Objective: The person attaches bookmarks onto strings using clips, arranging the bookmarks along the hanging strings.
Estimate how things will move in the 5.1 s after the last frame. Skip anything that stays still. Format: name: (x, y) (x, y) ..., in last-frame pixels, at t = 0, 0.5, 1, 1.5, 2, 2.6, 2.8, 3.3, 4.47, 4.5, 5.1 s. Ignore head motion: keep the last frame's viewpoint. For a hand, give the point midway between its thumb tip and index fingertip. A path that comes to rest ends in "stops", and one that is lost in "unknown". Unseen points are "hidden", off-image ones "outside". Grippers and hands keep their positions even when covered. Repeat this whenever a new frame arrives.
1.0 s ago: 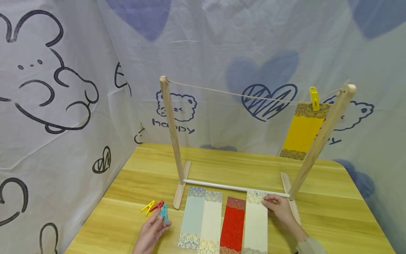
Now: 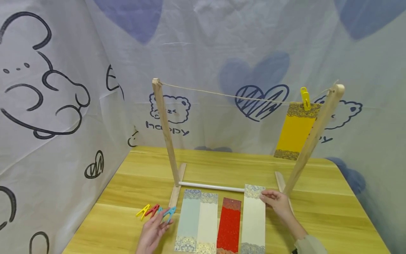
cream bookmark with patterned ends: (254, 220) (255, 215) (255, 203) (256, 191) (254, 177) (256, 167) (257, 164) (260, 160) (266, 148) (266, 147) (267, 144)
light blue clothespin: (169, 212) (174, 210) (179, 205) (186, 192) (191, 181) (198, 170) (201, 166) (206, 157) (222, 135) (222, 135) (230, 128)
left hand: (168, 205) (174, 206) (176, 200) (182, 187) (187, 177) (193, 167) (195, 163) (200, 154) (214, 133) (215, 132) (222, 125)
right hand: (257, 191) (258, 186) (262, 176) (263, 165) (261, 154) (264, 147) (265, 144) (269, 139) (274, 127) (274, 127) (277, 124)

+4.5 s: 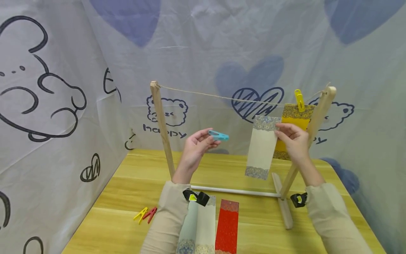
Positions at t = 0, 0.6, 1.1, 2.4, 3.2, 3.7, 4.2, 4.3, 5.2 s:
cream bookmark with patterned ends: (262, 147) (264, 145) (264, 143) (264, 142) stops
light blue clothespin: (219, 136) (227, 129) (231, 120) (257, 96) (264, 92) (267, 95) (268, 96) (268, 96) (268, 100)
left hand: (212, 133) (218, 126) (223, 118) (249, 93) (257, 89) (261, 91) stops
right hand: (270, 128) (272, 125) (272, 124) (272, 122) stops

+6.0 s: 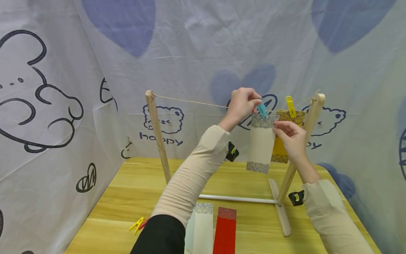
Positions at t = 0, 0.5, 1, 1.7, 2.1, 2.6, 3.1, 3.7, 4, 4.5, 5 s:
light blue clothespin: (262, 110) (261, 111) (262, 112) (263, 110) (262, 113) (260, 118) (260, 120) (260, 117) stops
left hand: (257, 101) (257, 103) (258, 103) (260, 100) (260, 101) (261, 105) (260, 106) (256, 107) (250, 108) (238, 119) (224, 133)
right hand: (269, 125) (268, 123) (270, 122) (269, 121) (268, 125) (268, 129) (266, 133) (267, 140) (264, 143) (259, 149) (254, 156)

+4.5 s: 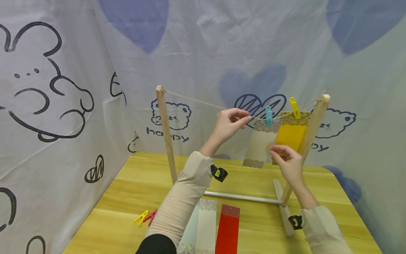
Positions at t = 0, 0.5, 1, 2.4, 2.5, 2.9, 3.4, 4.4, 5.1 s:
left hand: (246, 117) (232, 131) (218, 145) (183, 165) (181, 167) (176, 174) (168, 184) (160, 204) (159, 215)
right hand: (266, 149) (261, 155) (256, 163) (245, 183) (244, 184) (242, 188) (240, 193) (233, 204) (234, 211)

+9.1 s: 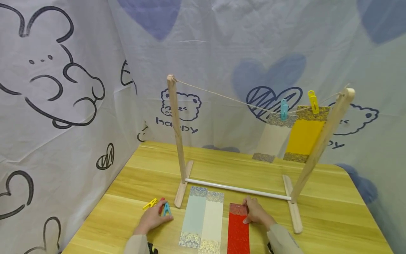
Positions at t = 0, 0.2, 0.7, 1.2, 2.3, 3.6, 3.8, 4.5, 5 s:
light blue clothespin: (166, 209) (166, 209) (167, 209) (168, 209) (165, 204) (172, 203) (172, 202) (175, 192) (179, 184)
red bookmark: (239, 231) (238, 231) (238, 231) (237, 230) (237, 229) (235, 217) (235, 215) (237, 203) (239, 195)
left hand: (171, 205) (171, 205) (172, 204) (172, 204) (168, 200) (172, 200) (173, 199) (172, 188) (176, 181)
right hand: (241, 209) (240, 210) (238, 209) (237, 207) (239, 202) (245, 187) (243, 185) (245, 174) (247, 168)

